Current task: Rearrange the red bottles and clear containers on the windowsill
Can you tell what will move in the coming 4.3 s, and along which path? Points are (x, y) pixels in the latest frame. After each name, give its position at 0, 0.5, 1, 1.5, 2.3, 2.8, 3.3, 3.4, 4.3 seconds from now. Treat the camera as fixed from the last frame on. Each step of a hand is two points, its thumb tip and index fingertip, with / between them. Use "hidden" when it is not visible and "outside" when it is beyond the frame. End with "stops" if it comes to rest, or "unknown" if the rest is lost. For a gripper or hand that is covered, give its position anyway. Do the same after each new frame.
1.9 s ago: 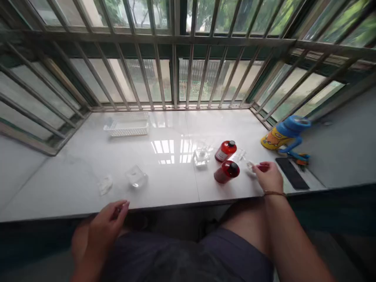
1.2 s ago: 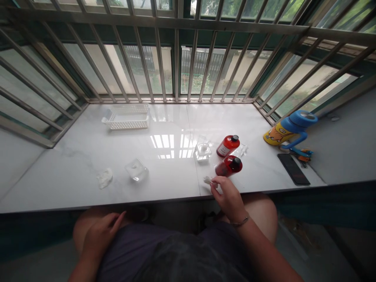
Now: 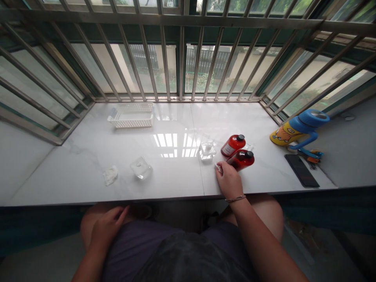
crumpled white tissue: (218, 168) (197, 179) (198, 180) (196, 178) (215, 162) (199, 168) (184, 177) (198, 170) (196, 162)
right hand: (218, 169)/(217, 165) (199, 183)/(196, 177) (211, 172)/(212, 164) (200, 179)/(197, 179) (217, 162)/(216, 159) (200, 171)/(198, 169) (187, 179)/(186, 175) (201, 171)/(201, 168) (198, 165)/(197, 161)

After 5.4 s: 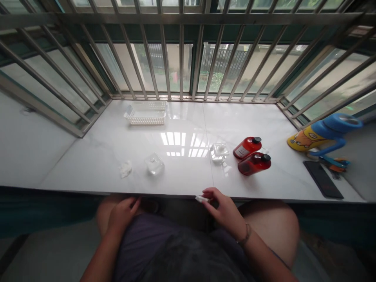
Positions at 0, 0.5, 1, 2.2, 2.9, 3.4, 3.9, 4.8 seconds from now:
clear square container: (155, 165) (155, 165) (155, 165) (176, 173) (194, 183) stops
white pump cap: (265, 151) (265, 151) hidden (220, 180) (199, 180) (209, 187) (207, 184) (198, 178)
crumpled white tissue: (201, 199) (281, 174) hidden (278, 172) stops
left hand: (139, 200)/(136, 204) (121, 201)/(118, 197) (118, 201)/(109, 198) (185, 179)/(174, 163) (198, 186)/(194, 170) (199, 188)/(193, 170) (200, 189)/(194, 170) (197, 186)/(193, 170)
right hand: (204, 202)/(203, 195) (280, 173)/(285, 170) (264, 147)/(274, 147) (220, 186)/(229, 176) (200, 183)/(206, 171) (204, 189)/(209, 176) (203, 192)/(209, 173) (197, 181)/(202, 173)

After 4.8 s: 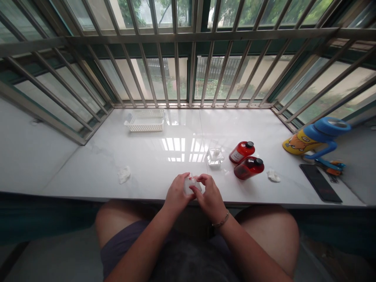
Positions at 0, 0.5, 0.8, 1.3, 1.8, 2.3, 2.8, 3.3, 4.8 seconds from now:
red bottle with black cap: (241, 152) (241, 152) (241, 152) (241, 152) (241, 152) (241, 152) (239, 150) (201, 149) (197, 154)
clear square container: (192, 186) (191, 186) (191, 186) (221, 181) (222, 178) (219, 173) (219, 173) (219, 173) (215, 142)
clear square container with pump: (215, 157) (215, 157) (215, 157) (215, 157) (215, 151) (197, 139) (166, 142) (159, 161) (160, 164)
white pump cap: (194, 183) (195, 183) (194, 183) (226, 176) (226, 174) (222, 168) (220, 168) (220, 168) (219, 135)
left hand: (193, 191)/(189, 175) (192, 189)/(189, 176) (194, 193)/(190, 175) (209, 164)/(206, 151) (215, 157)/(211, 143) (201, 141)/(195, 131) (169, 146)/(163, 137) (160, 165)/(156, 152) (117, 205)/(105, 202)
right hand: (193, 186)/(197, 178) (192, 184)/(195, 183) (193, 185)/(196, 184) (224, 175)/(232, 177) (225, 172)/(231, 176) (227, 169)/(230, 168) (243, 141)/(243, 142) (203, 142)/(202, 142) (224, 136)/(225, 131)

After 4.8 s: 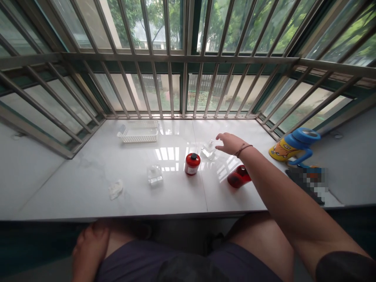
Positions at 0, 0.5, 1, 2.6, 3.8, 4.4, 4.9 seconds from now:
red bottle with black cap: (239, 177) (241, 175) (229, 153) stops
crumpled white tissue: (116, 190) (116, 190) (116, 190) (116, 190) (116, 190) (118, 189) (139, 198)
right hand: (217, 146)/(218, 141) (249, 169)/(249, 167) (236, 146)/(235, 143) (236, 148)/(233, 146) (190, 252)/(186, 253) (191, 256)/(187, 254) (190, 256)/(187, 252)

